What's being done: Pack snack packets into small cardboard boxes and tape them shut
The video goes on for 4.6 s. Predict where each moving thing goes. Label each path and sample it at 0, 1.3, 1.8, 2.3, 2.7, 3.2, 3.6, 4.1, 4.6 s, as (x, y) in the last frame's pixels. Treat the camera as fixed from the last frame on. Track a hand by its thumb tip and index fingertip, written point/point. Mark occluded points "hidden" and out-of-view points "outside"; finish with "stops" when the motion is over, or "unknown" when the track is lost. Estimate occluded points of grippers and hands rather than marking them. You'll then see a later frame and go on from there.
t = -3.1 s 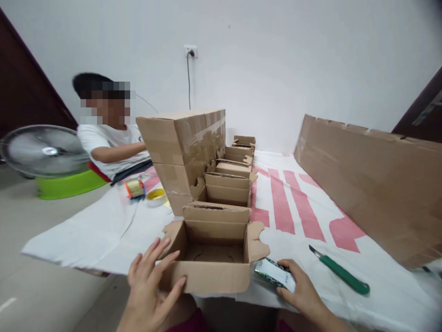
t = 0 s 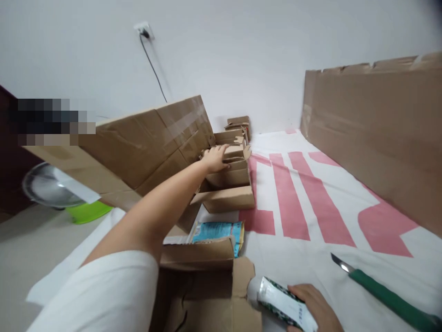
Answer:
green and white snack packet: (283, 303) (286, 307) (285, 306) (284, 306) (290, 323) (312, 305) (291, 184) (294, 218) outside
small open cardboard box: (204, 290) hidden (212, 232) stops
light blue snack packet: (220, 235) hidden (224, 188) hidden hidden hidden hidden hidden hidden
right hand: (290, 325)/(286, 292) (289, 326)/(286, 292) (289, 326)/(285, 291) (288, 326)/(285, 291) (289, 330)/(285, 288) (338, 329)/(316, 282) (307, 196)/(302, 162) (313, 232)/(306, 203) outside

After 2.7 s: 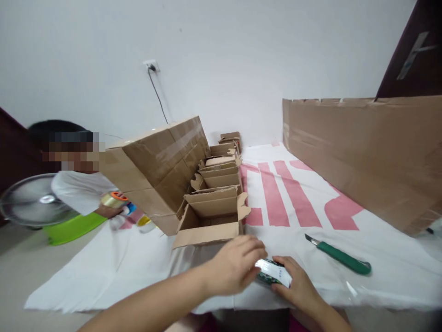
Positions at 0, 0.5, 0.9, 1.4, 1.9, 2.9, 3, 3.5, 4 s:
green and white snack packet: (272, 273) (284, 255) (270, 179) (272, 201) (254, 291) (236, 278) (237, 278) (235, 265) (230, 245)
small open cardboard box: (211, 221) (211, 221) (211, 221) (211, 221) (211, 221) (213, 219) (215, 221) (219, 227) (225, 216)
left hand: (257, 270)/(270, 257) (262, 272)/(271, 243) (256, 188)/(260, 173) (251, 207)/(257, 192) (228, 310)/(242, 275) (178, 228)/(186, 224) (181, 228)/(184, 222) (185, 233)/(190, 222) (202, 240)/(193, 230)
right hand: (273, 286)/(271, 260) (300, 266)/(287, 241) (281, 187)/(276, 164) (284, 209)/(278, 189) (278, 303)/(263, 277) (247, 289)/(243, 265) (247, 289)/(243, 265) (248, 271)/(243, 252) (241, 249)/(236, 235)

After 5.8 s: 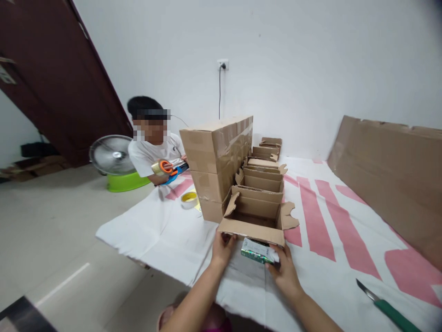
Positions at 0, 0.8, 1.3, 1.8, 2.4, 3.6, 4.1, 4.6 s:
left hand: (236, 235)/(228, 226) (236, 235)/(229, 226) (236, 236)/(229, 226) (235, 235)/(228, 226) (235, 235)/(229, 227) (234, 234)/(228, 227) (249, 252)/(243, 240) (249, 258)/(247, 238)

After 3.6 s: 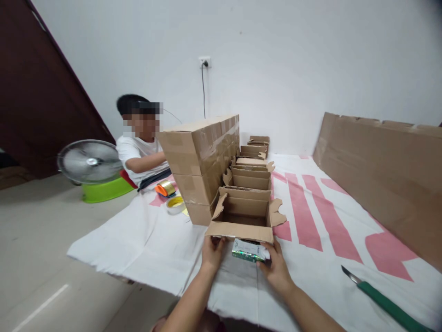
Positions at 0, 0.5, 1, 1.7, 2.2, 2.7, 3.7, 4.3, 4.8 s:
green and white snack packet: (251, 251) (250, 250) (246, 250) (244, 245) stops
small taped cardboard box: hidden hidden hidden hidden (117, 198) (117, 198) (183, 290) (256, 311) (297, 294)
left hand: (224, 236)/(218, 230) (240, 253)/(234, 241) (241, 258)/(237, 238) (239, 249)/(233, 239) (235, 254)/(234, 239) (234, 262)/(234, 244) (156, 252)/(165, 251) (208, 271)/(214, 259) (251, 294)/(244, 275)
right hand: (261, 260)/(261, 243) (261, 258)/(266, 244) (258, 264)/(259, 245) (260, 260)/(259, 252) (260, 262)/(257, 258) (260, 262)/(257, 260) (261, 266)/(256, 263) (316, 287)/(294, 276) (339, 268)/(322, 265)

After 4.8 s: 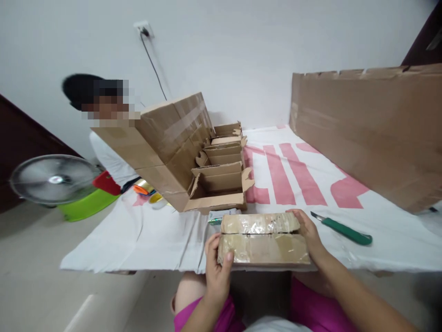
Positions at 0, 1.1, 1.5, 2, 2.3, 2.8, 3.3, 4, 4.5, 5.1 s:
green utility knife: (343, 230) (311, 200) (263, 228) (331, 236) (332, 222) (325, 223) (317, 221) stops
left hand: (228, 251)/(223, 239) (228, 248)/(227, 230) stops
right hand: (298, 213)/(288, 215) (310, 204)/(298, 191) (243, 239)/(234, 234) (326, 240)/(301, 231) (334, 207)/(324, 207) (307, 213)/(301, 211) (246, 258)/(254, 249) (262, 226)/(264, 231) (272, 222)/(271, 227) (287, 223)/(286, 229)

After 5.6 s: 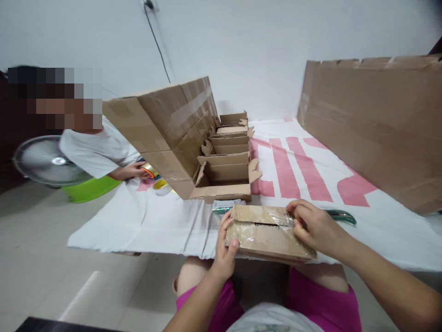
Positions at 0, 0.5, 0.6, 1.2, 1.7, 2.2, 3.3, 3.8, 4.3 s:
right hand: (299, 219)/(294, 225) (303, 219)/(305, 224) (304, 219)/(308, 222) (303, 213)/(314, 218) (307, 235)/(308, 216) (296, 232)/(297, 238) (311, 223)/(318, 228) unknown

